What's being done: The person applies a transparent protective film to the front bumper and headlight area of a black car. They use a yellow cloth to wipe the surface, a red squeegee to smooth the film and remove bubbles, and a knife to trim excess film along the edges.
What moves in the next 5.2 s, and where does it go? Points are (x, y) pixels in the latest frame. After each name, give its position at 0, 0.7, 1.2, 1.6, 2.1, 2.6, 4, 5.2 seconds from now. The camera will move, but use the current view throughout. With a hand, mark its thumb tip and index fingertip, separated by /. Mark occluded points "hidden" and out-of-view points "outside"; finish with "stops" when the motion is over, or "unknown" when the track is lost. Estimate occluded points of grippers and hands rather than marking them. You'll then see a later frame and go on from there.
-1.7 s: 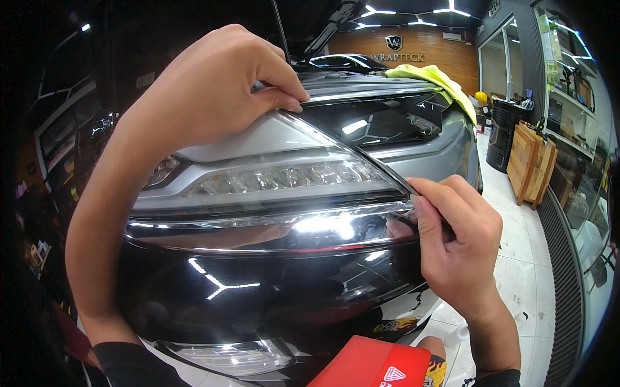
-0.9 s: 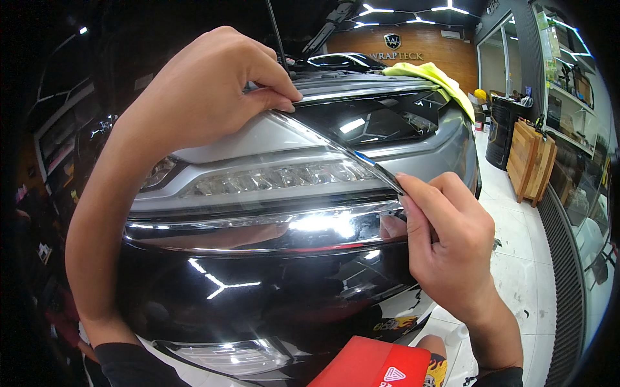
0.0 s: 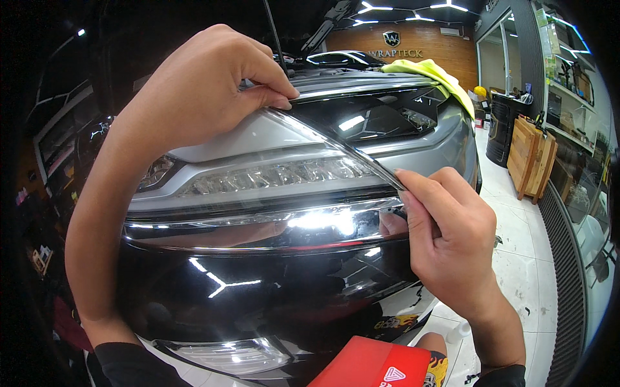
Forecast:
slim metal utility knife: (393, 180) (388, 176) (410, 181) (401, 180) (394, 175) (381, 169) (422, 158) (413, 193)
left hand: (276, 98)/(290, 93) (273, 99)/(287, 94) (269, 101)/(286, 95) (258, 102)/(280, 98) (258, 101)/(282, 97) (266, 102)/(287, 96) (278, 94)/(284, 88) (272, 101)/(281, 94)
right hand: (411, 203)/(406, 179) (405, 223)/(406, 203) (420, 217)/(423, 191) (416, 196)/(410, 177) (403, 199)/(406, 180) (400, 217)/(396, 180) (439, 177)/(422, 172) (410, 175)/(395, 200)

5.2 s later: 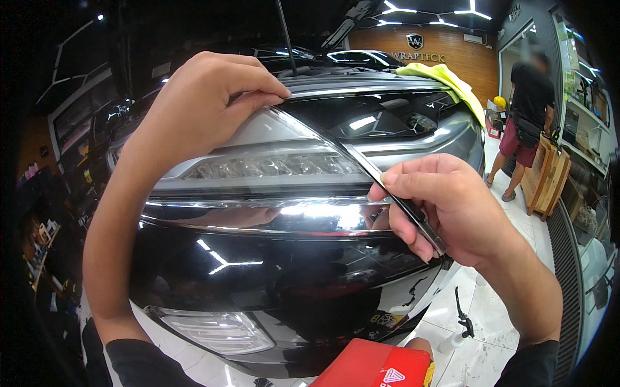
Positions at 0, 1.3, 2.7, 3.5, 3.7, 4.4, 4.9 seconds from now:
slim metal utility knife: (395, 197) (399, 187) (395, 195) (397, 195) (395, 194) (394, 190) (401, 159)
right hand: (393, 179)/(378, 203) (403, 170)/(388, 195) (397, 177)/(381, 198) (394, 174)/(376, 193) (393, 168)/(379, 192) (395, 172)/(380, 193) (419, 167)/(412, 162)

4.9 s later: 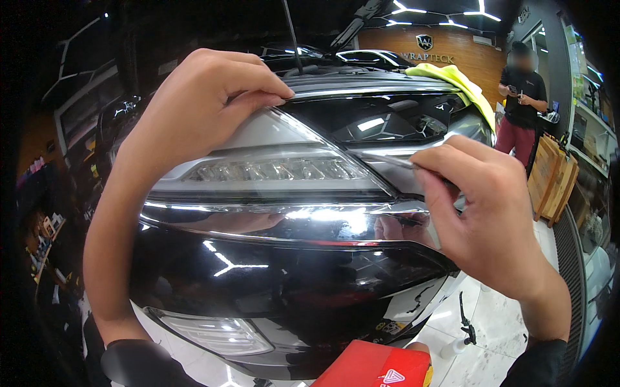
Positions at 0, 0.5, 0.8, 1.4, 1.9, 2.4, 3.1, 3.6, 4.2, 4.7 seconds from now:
slim metal utility knife: (409, 165) (394, 155) (392, 153) (388, 151) (394, 157) (426, 166) (451, 181) (397, 242) (392, 192) (403, 200)
left hand: (265, 98)/(279, 93) (267, 99)/(281, 94) (269, 99)/(281, 94) (269, 98)/(280, 93) (267, 98)/(280, 93) (267, 98)/(277, 89) (261, 114)/(277, 75) (272, 116)/(294, 81) (267, 121)/(288, 84) (278, 111)/(297, 78)
right hand: (428, 174)/(420, 169) (412, 195)/(412, 165) (403, 203)/(416, 169) (403, 194)/(409, 158) (425, 177)/(412, 151) (437, 195)/(423, 152) (449, 211)/(441, 177) (402, 254)/(403, 228) (402, 199)/(392, 188) (421, 195)/(399, 187)

